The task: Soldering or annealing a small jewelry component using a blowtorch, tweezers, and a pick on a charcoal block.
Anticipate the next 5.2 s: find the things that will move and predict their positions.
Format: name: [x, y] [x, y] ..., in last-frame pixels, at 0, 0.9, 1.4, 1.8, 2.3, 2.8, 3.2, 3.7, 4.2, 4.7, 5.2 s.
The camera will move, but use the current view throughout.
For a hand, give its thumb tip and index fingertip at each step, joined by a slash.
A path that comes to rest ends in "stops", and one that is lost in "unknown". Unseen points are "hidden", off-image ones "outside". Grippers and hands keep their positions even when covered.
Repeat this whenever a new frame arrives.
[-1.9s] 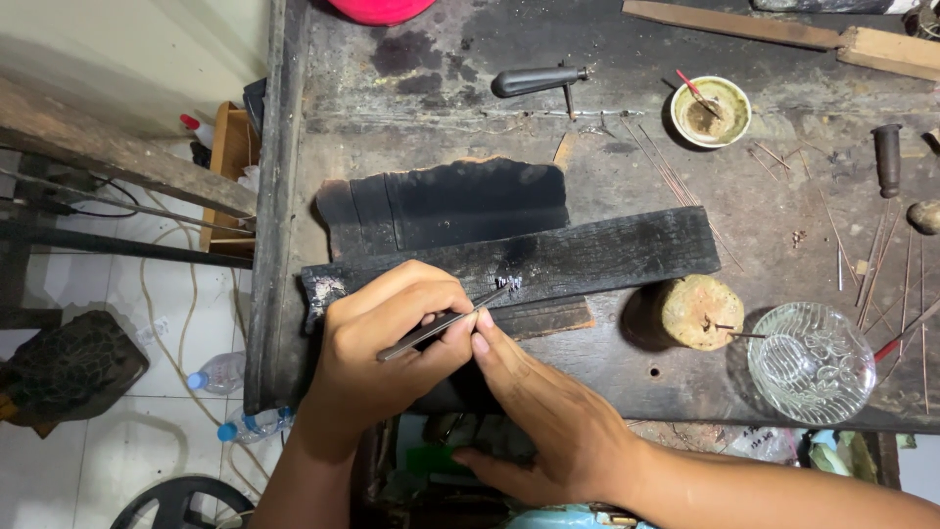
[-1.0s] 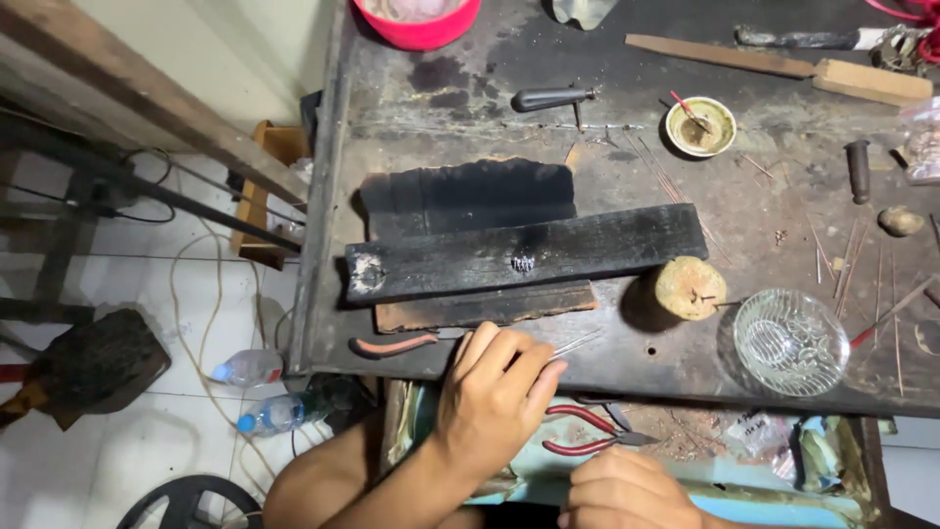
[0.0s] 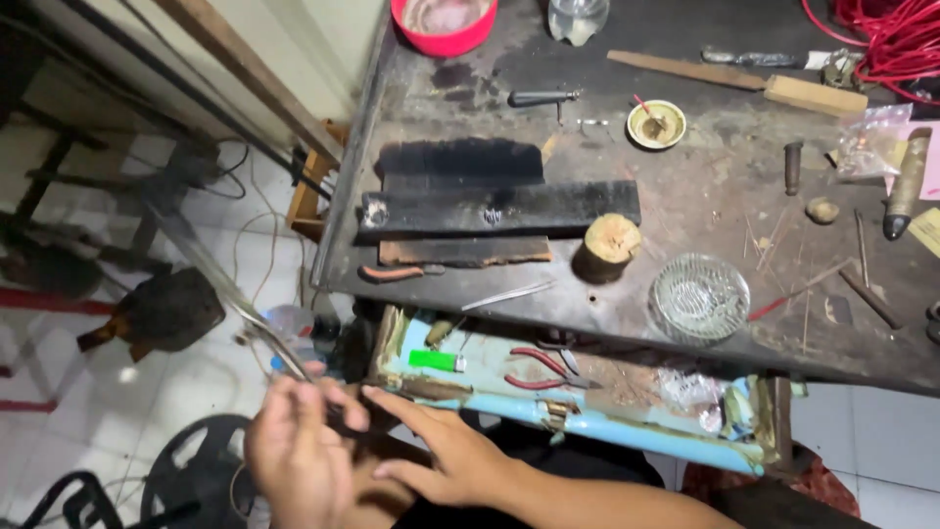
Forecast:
metal tweezers: [507, 295] [507, 295] [507, 295] [507, 295] [507, 295] [552, 316] [568, 315] [543, 226] [541, 238] [537, 245] [535, 246]
blowtorch: [235, 301] [548, 344] [539, 359] [510, 341] [422, 324] [445, 324] [452, 321] [458, 309] stops
green lighter: [436, 360] [448, 367] [510, 307] [473, 343] stops
left hand: [307, 383]/[314, 369] [436, 370]/[430, 368] [493, 277]/[510, 331] [474, 332]/[480, 340] [426, 388]/[408, 361] [441, 388]/[434, 377] [438, 388]/[437, 374] [442, 381]/[437, 368] stops
right hand: [386, 471]/[379, 399] [525, 441]/[542, 385] [523, 462]/[548, 400] [493, 449]/[516, 384] [466, 385]/[476, 319] [506, 336]/[507, 327] [555, 348]/[564, 306] [547, 247]/[548, 236] [547, 258]/[549, 256] stops

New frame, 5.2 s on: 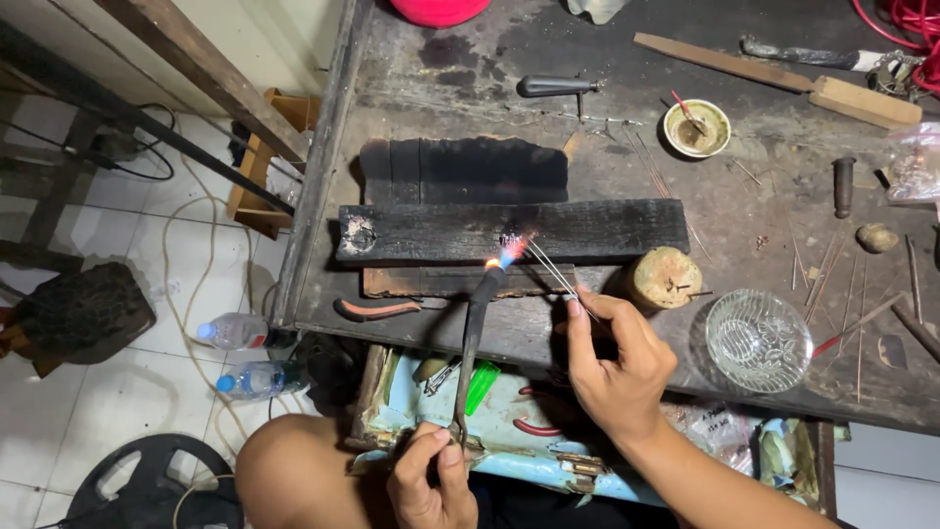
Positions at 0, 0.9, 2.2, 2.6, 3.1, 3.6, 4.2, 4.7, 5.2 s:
blowtorch: [467, 360] [457, 367] [459, 375] [456, 378] [462, 365] [465, 362] [466, 362] [460, 367] [459, 367]
left hand: [450, 450]/[443, 439] [443, 454]/[437, 441] [444, 464]/[431, 457] [438, 470]/[430, 461] [449, 454]/[437, 444] [450, 450]/[440, 438] [450, 448]/[443, 434] [443, 457]/[438, 450] [442, 453]/[437, 441]

